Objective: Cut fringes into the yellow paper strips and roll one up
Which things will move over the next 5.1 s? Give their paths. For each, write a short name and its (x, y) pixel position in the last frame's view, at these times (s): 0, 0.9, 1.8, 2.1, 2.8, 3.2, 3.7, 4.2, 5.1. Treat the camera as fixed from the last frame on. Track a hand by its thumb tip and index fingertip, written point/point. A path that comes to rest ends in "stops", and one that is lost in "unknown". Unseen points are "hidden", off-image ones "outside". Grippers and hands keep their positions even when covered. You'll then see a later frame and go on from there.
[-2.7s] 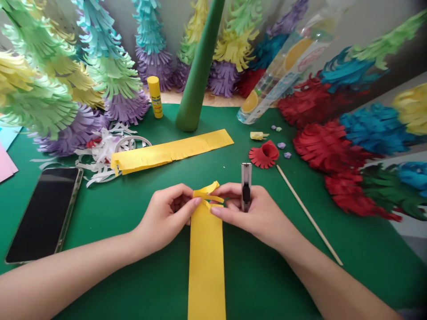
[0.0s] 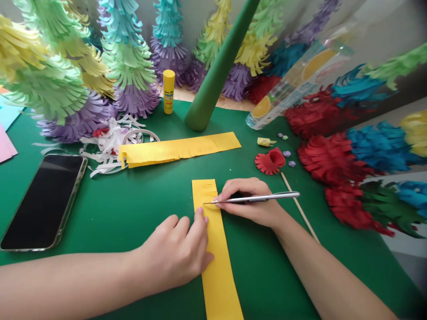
silver utility knife: (254, 198) (253, 200) (260, 197) (267, 197) (280, 188) (267, 189) (266, 192) (268, 192) (251, 199)
left hand: (211, 249)/(206, 220) (209, 244)/(203, 222) (209, 243)/(202, 224) (209, 244)/(202, 223) (211, 257)/(203, 221) (208, 249)/(200, 212) (209, 250)/(208, 215) (211, 248)/(210, 211) (210, 241)/(210, 217)
right hand: (217, 204)/(218, 204) (219, 205)/(219, 204) (226, 203)/(226, 203) (231, 204)/(231, 203) (242, 198)/(243, 192) (229, 196)/(230, 192) (225, 197)/(227, 195) (225, 197)/(228, 193) (216, 203)/(217, 202)

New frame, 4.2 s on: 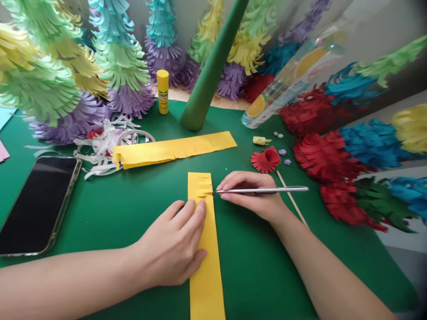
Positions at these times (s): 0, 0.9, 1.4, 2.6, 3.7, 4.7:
silver utility knife: (262, 190) (246, 198) (247, 199) (269, 194) (258, 192) (249, 205)
left hand: (207, 247)/(206, 211) (206, 241)/(206, 217) (205, 240)/(204, 215) (206, 240)/(204, 216) (199, 242)/(208, 221) (199, 241)/(207, 224)
right hand: (220, 196)/(223, 193) (211, 203)/(212, 201) (212, 203)/(217, 204) (231, 201)/(240, 204) (219, 196)/(224, 194) (213, 208)/(215, 209)

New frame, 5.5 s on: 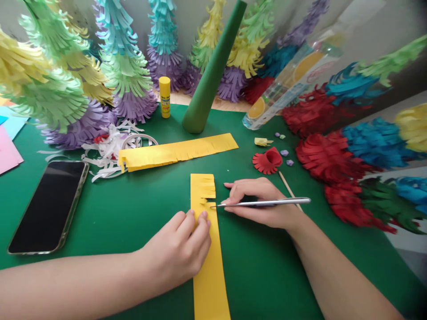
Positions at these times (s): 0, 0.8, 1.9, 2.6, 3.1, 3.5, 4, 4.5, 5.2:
silver utility knife: (263, 204) (264, 197) (261, 197) (254, 203) (251, 206) (255, 206) (264, 207) (270, 204) (264, 198)
right hand: (227, 208)/(230, 209) (227, 207)/(230, 206) (224, 205)/(231, 204) (218, 207)/(221, 207) (215, 209)/(217, 209) (218, 208)/(221, 209) (225, 208)/(229, 212) (230, 207)/(234, 211) (227, 206)/(233, 206)

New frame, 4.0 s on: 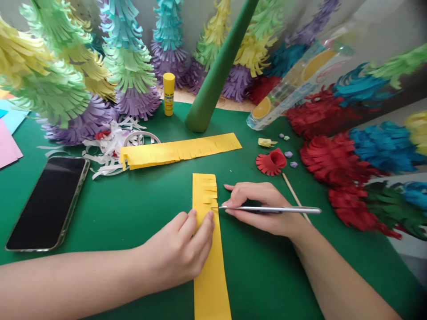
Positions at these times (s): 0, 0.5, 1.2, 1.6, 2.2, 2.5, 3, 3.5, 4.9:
silver utility knife: (268, 209) (275, 207) (268, 200) (264, 201) (263, 199) (267, 198) (257, 203) (253, 204) (253, 208)
left hand: (204, 243)/(214, 226) (202, 243)/(213, 227) (202, 242)/(213, 225) (208, 250)/(213, 226) (211, 252)/(210, 222) (211, 250)/(209, 223) stops
right hand: (227, 209)/(232, 213) (232, 208)/(237, 212) (230, 207)/(236, 207) (225, 206)/(229, 205) (224, 204)/(229, 202) (227, 200)/(231, 199) (218, 204)/(222, 203) (216, 206)/(217, 205) (216, 206)/(221, 209)

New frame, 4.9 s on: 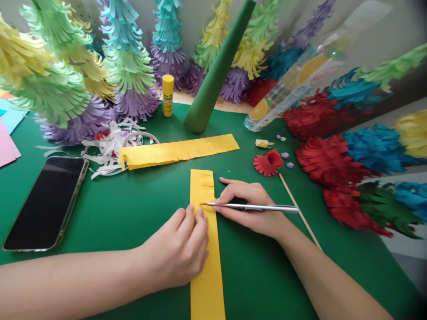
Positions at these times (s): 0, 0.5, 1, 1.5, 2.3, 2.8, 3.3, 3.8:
silver utility knife: (250, 207) (248, 200) (249, 206) (256, 207) (269, 205) (268, 203) (259, 205) (257, 202)
left hand: (210, 246)/(208, 220) (209, 246)/(208, 221) (208, 245)/(207, 220) (204, 242)/(206, 223) (203, 243)/(208, 221) stops
right hand: (214, 206)/(219, 209) (213, 206)/(217, 205) (214, 208)/(219, 209) (220, 207)/(224, 210) (230, 207)/(237, 210) (230, 207)/(236, 208) (222, 207)/(227, 207) (218, 205)/(222, 201)

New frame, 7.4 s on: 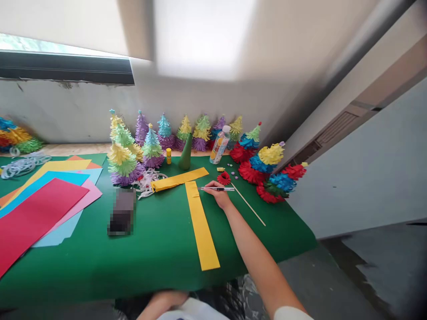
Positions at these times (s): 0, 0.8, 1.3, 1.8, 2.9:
silver utility knife: (219, 188) (216, 189) (214, 190) (208, 195) (206, 194)
right hand: (203, 188)/(206, 188) (203, 191)/(203, 188) (199, 194)/(201, 190) (192, 201)/(193, 198) (191, 203)/(193, 200)

